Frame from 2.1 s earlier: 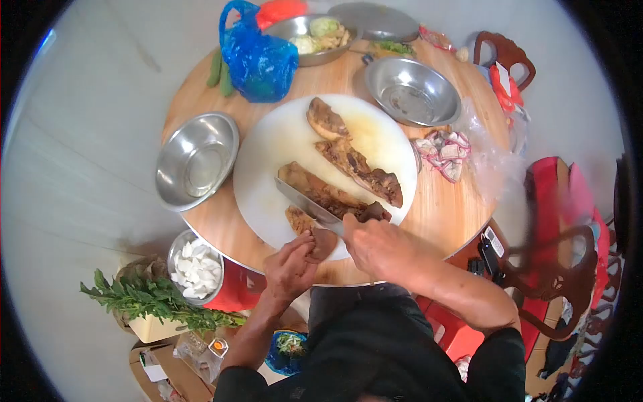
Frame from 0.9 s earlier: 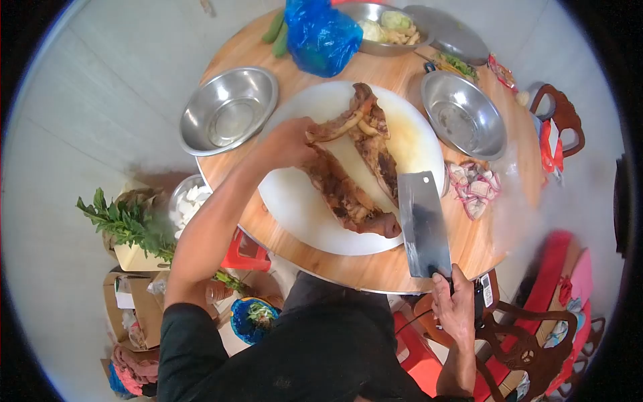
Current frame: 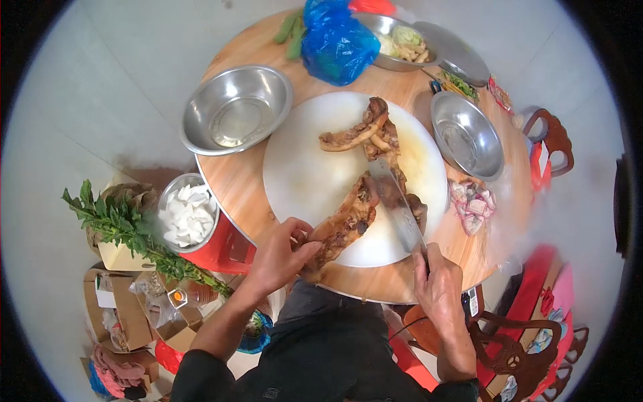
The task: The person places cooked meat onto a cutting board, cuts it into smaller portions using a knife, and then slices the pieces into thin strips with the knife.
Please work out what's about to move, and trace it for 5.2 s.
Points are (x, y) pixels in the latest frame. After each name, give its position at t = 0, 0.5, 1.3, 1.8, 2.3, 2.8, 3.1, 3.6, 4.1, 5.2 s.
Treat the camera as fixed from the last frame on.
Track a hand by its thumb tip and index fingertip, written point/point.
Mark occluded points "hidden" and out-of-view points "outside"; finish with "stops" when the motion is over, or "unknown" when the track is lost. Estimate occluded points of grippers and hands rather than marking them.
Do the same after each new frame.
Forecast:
cleaver with red and black handle: (395, 204) (394, 204) (400, 223) (393, 205) (376, 200) (345, 183) (361, 187) (396, 196) (345, 210) (350, 214)
thick piece of cooked meat: (342, 226) (356, 228) (357, 227) (353, 229) (355, 228) (357, 229) (354, 235) (341, 229) (340, 223) (346, 217)
left hand: (315, 245)/(304, 231) (343, 227)/(325, 210) (354, 211)/(339, 199) (352, 212)/(340, 199) (347, 232)/(332, 214) (349, 231)/(343, 217) (337, 221)/(330, 212) (332, 206)/(328, 193) (320, 236)/(322, 218) (317, 235)/(321, 217)
right hand: (417, 255)/(426, 259) (409, 251)/(420, 255) (408, 262)/(418, 266) (418, 251)/(429, 254) (421, 234)/(429, 230) (390, 218)/(397, 213) (396, 221)/(403, 215) (420, 245)/(430, 247) (388, 253)/(398, 254) (392, 256)/(401, 252)

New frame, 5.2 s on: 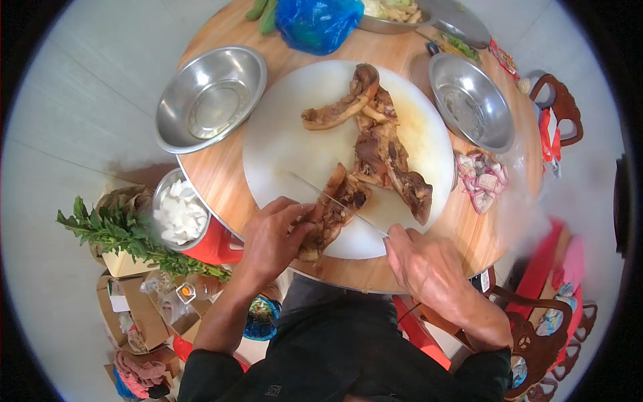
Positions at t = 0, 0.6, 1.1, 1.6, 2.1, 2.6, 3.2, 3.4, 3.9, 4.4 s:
cleaver with red and black handle: (340, 204) (307, 178) (367, 192) (316, 226) (318, 230) (282, 211) (295, 213) (324, 214) (370, 179) (339, 202)
thick piece of cooked meat: (332, 213) (330, 213) (318, 228) (314, 233) (315, 230) (310, 221) (309, 233) (307, 231) (331, 221) (338, 210)
reddish square meat chunk: hidden hidden hidden hidden hidden hidden (321, 207) (327, 193) (324, 133) (327, 137)
left hand: (307, 228)/(310, 207) (310, 228)/(313, 208) (299, 241)/(296, 212) (294, 262)/(306, 251) (297, 260)/(310, 250) (296, 255)/(306, 249) (298, 249)/(299, 237) (299, 243)/(299, 228) (311, 235)/(314, 223) (325, 245)/(344, 223)
right hand: (392, 250)/(402, 246) (358, 226)/(367, 215) (404, 249)/(414, 249) (369, 275)/(379, 274) (370, 276)/(379, 275) (341, 253)/(347, 242) (352, 247)/(355, 239) (381, 248)/(387, 241) (409, 223)/(414, 221) (392, 251)/(390, 236)

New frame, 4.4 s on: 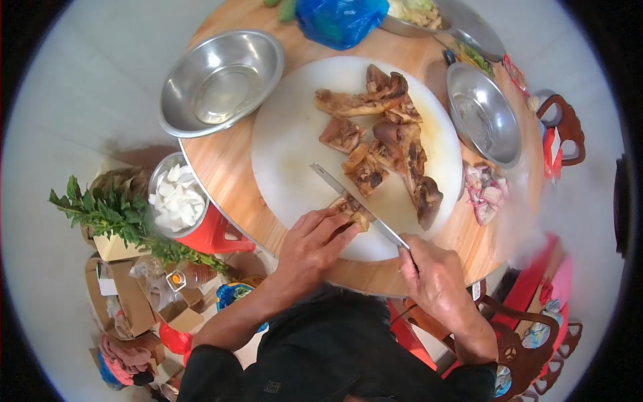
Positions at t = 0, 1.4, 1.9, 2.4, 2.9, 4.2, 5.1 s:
cleaver with red and black handle: (354, 203) (358, 230) (355, 226) (348, 212) (362, 227) (356, 228) (356, 222)
right hand: (402, 257)/(402, 241) (404, 291)/(405, 261) (403, 289)/(405, 261) (399, 273)/(398, 252) (409, 289)/(409, 265) (405, 290)/(406, 264) (404, 283)/(406, 265)

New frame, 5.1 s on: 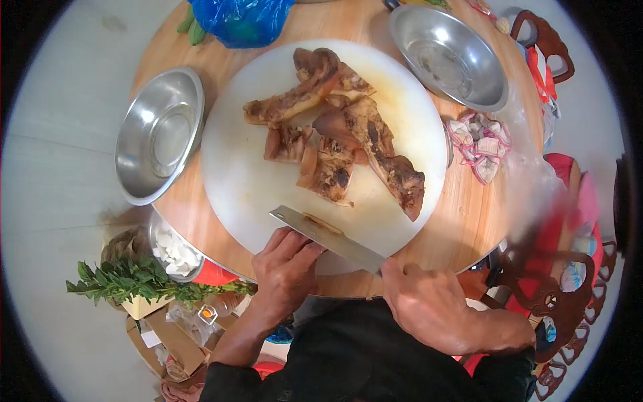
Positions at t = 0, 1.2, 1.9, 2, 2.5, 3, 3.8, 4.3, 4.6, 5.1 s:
cleaver with red and black handle: (327, 237) (323, 245) (301, 227) (288, 218) (302, 226) (343, 228) (319, 245) (328, 245) (305, 232) (324, 240)
left hand: (308, 256)/(324, 239) (305, 258)/(315, 248) (307, 256)/(320, 243) (308, 256)/(323, 243) (309, 255)/(323, 239) (311, 251)/(322, 241) (304, 260)/(315, 247) (303, 253)/(317, 241) stops
right hand: (398, 290)/(396, 269) (394, 292)/(396, 276) (374, 277)/(372, 256) (362, 268)/(360, 247) (373, 274)/(373, 257) (406, 281)/(411, 274) (393, 295)/(390, 273) (399, 296)/(399, 277) (379, 280)/(378, 264) (393, 292)/(393, 273)

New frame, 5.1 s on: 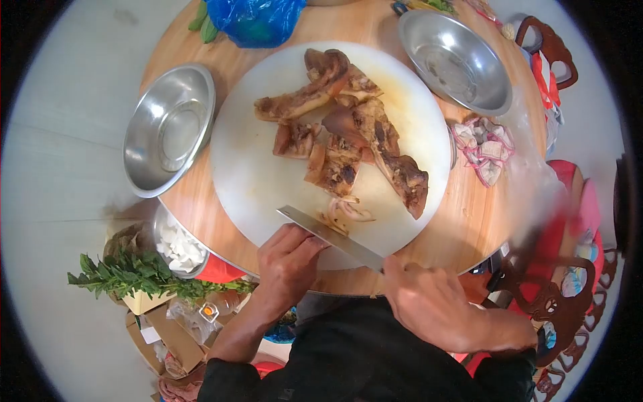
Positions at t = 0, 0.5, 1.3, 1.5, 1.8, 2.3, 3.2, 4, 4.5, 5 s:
cleaver with red and black handle: (331, 236) (355, 241) (328, 244) (337, 251) (323, 239) (307, 223) (335, 227) (386, 136) (417, 128) (424, 130)
thick piece of cooked meat: (326, 229) (327, 233) (325, 230) (326, 229) (324, 229) (325, 237) (318, 232) (310, 236) stops
left hand: (313, 248)/(326, 239) (320, 245)/(325, 239) (309, 252)/(321, 240) (309, 252)/(320, 239) (307, 253)/(320, 242) (316, 247)/(327, 239) (315, 245)/(322, 238) (220, 273)/(213, 262) (225, 234)/(214, 221) (225, 232)/(213, 219)
right hand: (398, 289)/(398, 270) (423, 287)/(423, 273) (396, 291)/(401, 281) (405, 300)/(408, 288) (397, 283)/(399, 273) (379, 277)/(375, 253) (390, 263)/(397, 257) (433, 237)/(448, 207) (453, 239)/(460, 222) (413, 279)/(412, 277)

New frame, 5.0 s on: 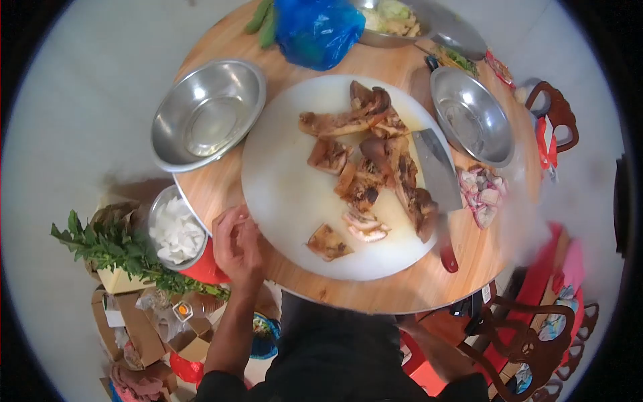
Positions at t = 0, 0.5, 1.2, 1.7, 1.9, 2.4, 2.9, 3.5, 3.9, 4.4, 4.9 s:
cleaver with red and black handle: (437, 171) (437, 171) (437, 171) (437, 171) (437, 171) (439, 169) (493, 203) (350, 222) (345, 219) (338, 226) (341, 224)
left hand: (245, 224)/(238, 208) (243, 229)/(237, 210) (274, 232)/(272, 219) (272, 227)/(271, 211) (267, 224)/(268, 208) (278, 226)/(280, 212) (289, 244)/(292, 230) (321, 258)/(329, 246) (324, 263)/(338, 249) stops
right hand: (396, 313)/(396, 312) (385, 291)/(385, 290) (378, 301)/(379, 299) (400, 342)/(402, 340) (446, 318)/(447, 318) (447, 235)/(458, 207) (478, 267)/(479, 267) (390, 268)/(392, 262) (389, 272)/(390, 257) (383, 275)/(382, 262) (386, 276)/(386, 260)

